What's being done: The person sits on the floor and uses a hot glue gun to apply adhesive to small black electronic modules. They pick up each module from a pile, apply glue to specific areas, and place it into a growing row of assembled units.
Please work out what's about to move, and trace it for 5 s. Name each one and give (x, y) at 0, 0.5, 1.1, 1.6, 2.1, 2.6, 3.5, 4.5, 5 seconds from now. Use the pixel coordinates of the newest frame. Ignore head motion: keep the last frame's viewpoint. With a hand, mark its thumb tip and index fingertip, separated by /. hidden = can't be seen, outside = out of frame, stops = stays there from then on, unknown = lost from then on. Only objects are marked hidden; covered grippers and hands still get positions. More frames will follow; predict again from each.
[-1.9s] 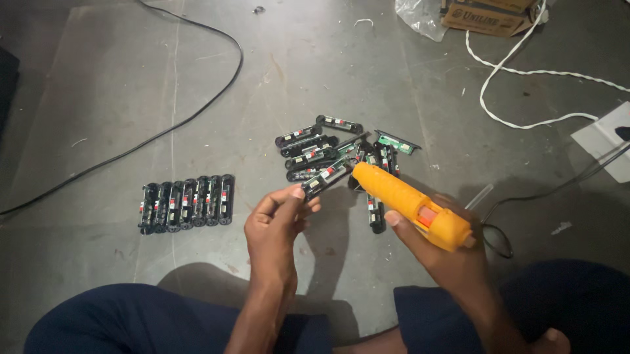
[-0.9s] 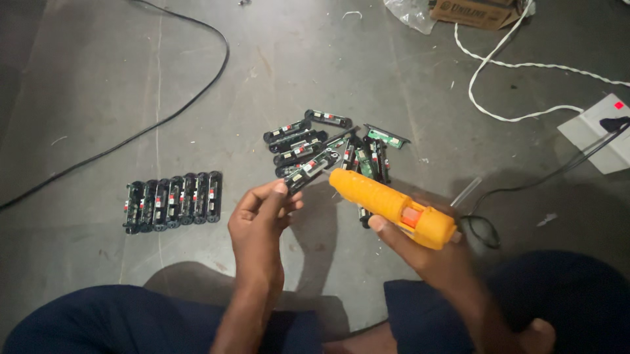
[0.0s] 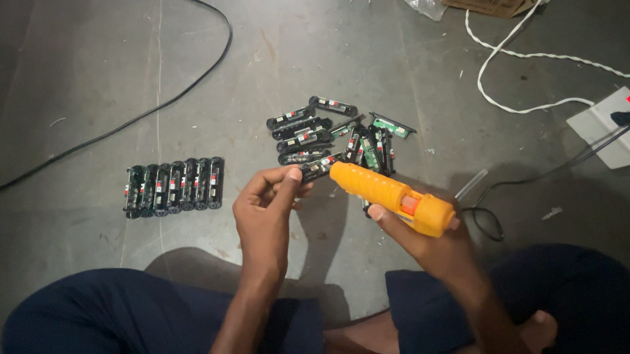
yellow hot glue gun: (396, 199) (399, 197) (399, 196) (403, 192) (402, 190) (409, 186) (405, 184) (406, 184) (444, 173)
black electronic module: (319, 168) (319, 169) (320, 168) (320, 167) (320, 167) (320, 163) (320, 160) (319, 161) (309, 154)
left hand: (295, 174)/(299, 171) (292, 173)/(297, 171) (294, 174)/(298, 170) (292, 175)/(298, 173) (292, 176)/(296, 172) (292, 178)/(295, 170) (292, 174)/(295, 167) (291, 174)/(293, 167) (279, 173)/(281, 167)
right hand: (374, 217)/(378, 201) (375, 217)/(382, 201) (375, 222)/(373, 202) (383, 211)/(390, 195) (382, 207)/(388, 195) (381, 203)/(384, 185) (382, 213)/(378, 196) (382, 211)/(378, 194) (452, 183)/(425, 198)

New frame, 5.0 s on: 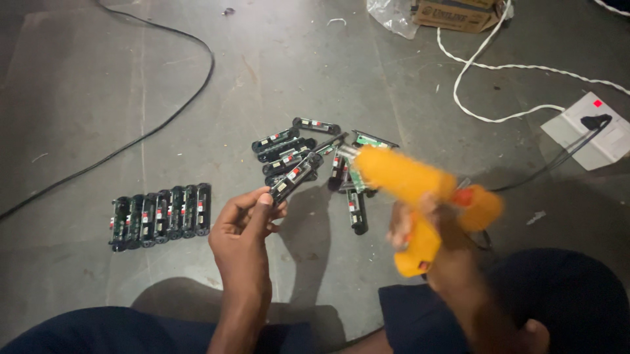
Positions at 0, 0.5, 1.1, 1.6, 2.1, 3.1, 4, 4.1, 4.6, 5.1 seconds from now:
yellow hot glue gun: (423, 192) (432, 186) (365, 225) (368, 222) (370, 226) (375, 225) (367, 231) (363, 232) (360, 234) (370, 227)
black electronic module: (294, 177) (290, 180) (298, 182) (303, 186) (307, 186) (308, 185) stops
left hand: (266, 198)/(268, 191) (261, 197)/(267, 193) (267, 196)/(273, 197) (274, 198)/(281, 195) (279, 200)/(283, 192) (278, 200)/(281, 191) (280, 201)/(283, 193) stops
right hand: (431, 201)/(407, 216) (436, 192)/(416, 202) (352, 247)/(357, 237) (353, 243)/(357, 230) (350, 252)/(353, 241) (356, 243)/(363, 230) (350, 251)/(364, 245) (348, 260)/(355, 252) (347, 251)/(378, 225) (352, 251)/(358, 237)

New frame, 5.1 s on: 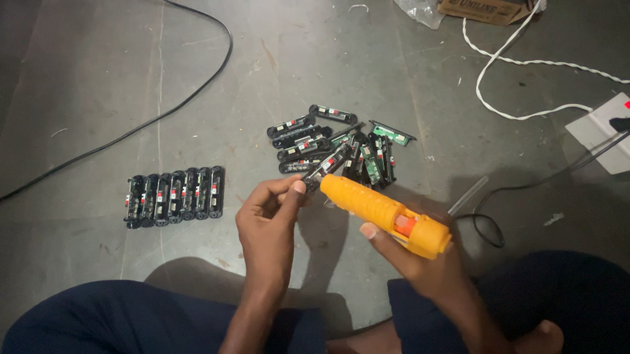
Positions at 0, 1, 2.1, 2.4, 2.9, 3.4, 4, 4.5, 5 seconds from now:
yellow hot glue gun: (387, 215) (389, 211) (571, 175) (532, 164) (549, 161) (552, 169) (547, 168) (536, 164) (525, 166)
black electronic module: (327, 166) (329, 165) (313, 170) (290, 171) (243, 195) stops
black electronic module: (298, 166) (298, 166) (298, 166) (298, 166) (298, 166) (298, 166) (298, 166) (312, 166) (319, 191)
left hand: (298, 187)/(300, 181) (298, 186)/(301, 179) (287, 183)/(293, 182) (280, 192)/(282, 187) (235, 211)/(236, 207) (232, 220)/(236, 222) (265, 204)/(257, 205) (296, 179)/(302, 156) (319, 203)/(309, 194)
right hand: (368, 239)/(374, 225) (371, 231)/(379, 221) (534, 190)/(504, 189) (548, 183)/(505, 187) (569, 181)/(512, 186) (579, 178)/(515, 179) (569, 164)/(513, 175) (555, 163)/(501, 176) (542, 165)/(493, 177)

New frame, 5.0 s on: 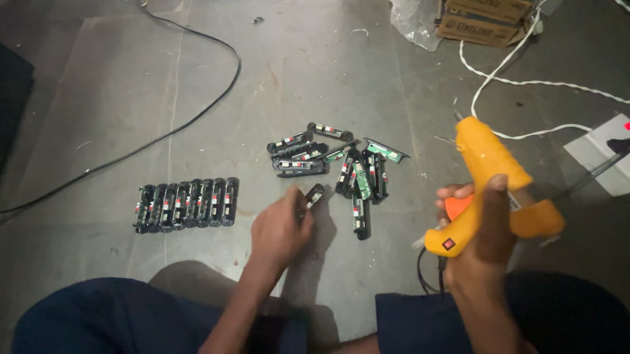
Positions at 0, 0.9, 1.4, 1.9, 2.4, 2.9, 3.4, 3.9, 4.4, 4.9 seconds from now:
yellow hot glue gun: (494, 184) (427, 198) (385, 219) (381, 227) (379, 226) stops
black electronic module: (310, 201) (309, 197) (296, 193) (290, 183) (292, 180) (299, 185) stops
left hand: (309, 212)/(300, 203) (311, 209)/(303, 189) (280, 189)/(300, 189) (284, 187)/(283, 173) (296, 190)/(291, 174) (306, 195)/(296, 172) stops
right hand: (505, 183)/(467, 194) (419, 204)/(411, 212) (370, 232)/(366, 221) (366, 248)/(365, 245) (363, 244)/(368, 234) (358, 247)/(365, 234) (356, 246)/(365, 237) (354, 243)/(365, 235) stops

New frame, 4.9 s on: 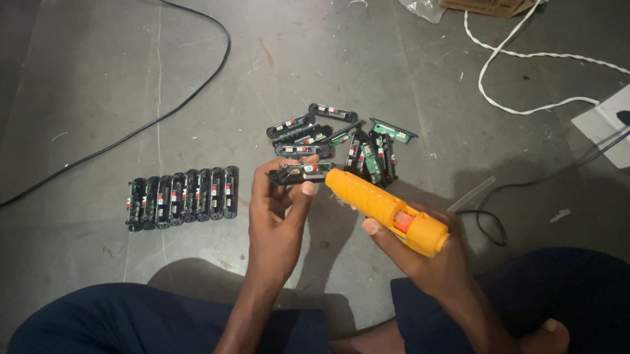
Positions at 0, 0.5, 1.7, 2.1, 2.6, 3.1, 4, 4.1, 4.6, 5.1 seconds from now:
yellow hot glue gun: (388, 211) (380, 212) (433, 199) (395, 211) (405, 208) (405, 205) (399, 207) (398, 206) (392, 213) (396, 211)
black electronic module: (302, 173) (309, 176) (281, 167) (279, 166) (299, 171) (314, 174) (318, 180) stops
left hand: (311, 184)/(297, 164) (316, 187)/(301, 167) (284, 177)/(271, 160) (281, 174)/(272, 156) (293, 178)/(294, 154) (304, 185)/(305, 156) (305, 183)/(315, 163) stops
right hand: (369, 231)/(378, 219) (357, 233)/(377, 225) (421, 217)/(409, 221) (382, 240)/(384, 228) (389, 232)/(393, 221) (383, 238)/(387, 219) (381, 225)/(383, 210) (379, 225)/(383, 216) (372, 234)/(390, 223) (378, 238)/(378, 229)

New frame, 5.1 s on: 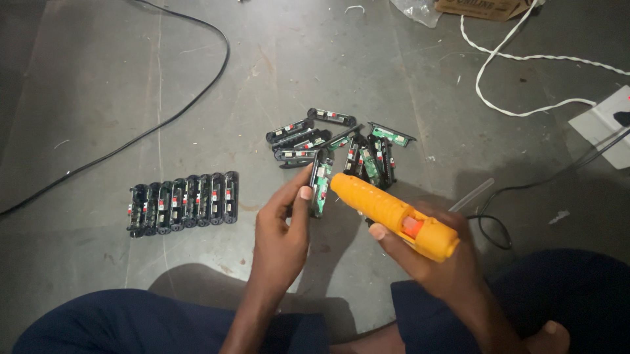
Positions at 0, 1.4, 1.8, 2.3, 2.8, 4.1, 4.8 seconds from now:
black electronic module: (321, 183) (321, 184) (321, 183) (327, 180) (320, 180) (296, 182) (305, 185)
left hand: (308, 189)/(313, 167) (308, 190)/(312, 171) (310, 189)/(315, 169) (317, 198)/(319, 171) (305, 193)/(310, 172) (283, 189)/(298, 171) (293, 190)/(300, 175)
right hand: (378, 242)/(377, 233) (371, 241)/(401, 227) (376, 237)/(396, 230) (376, 234)/(389, 222) (375, 235)/(390, 225) (383, 245)/(382, 229) (380, 243)/(386, 231)

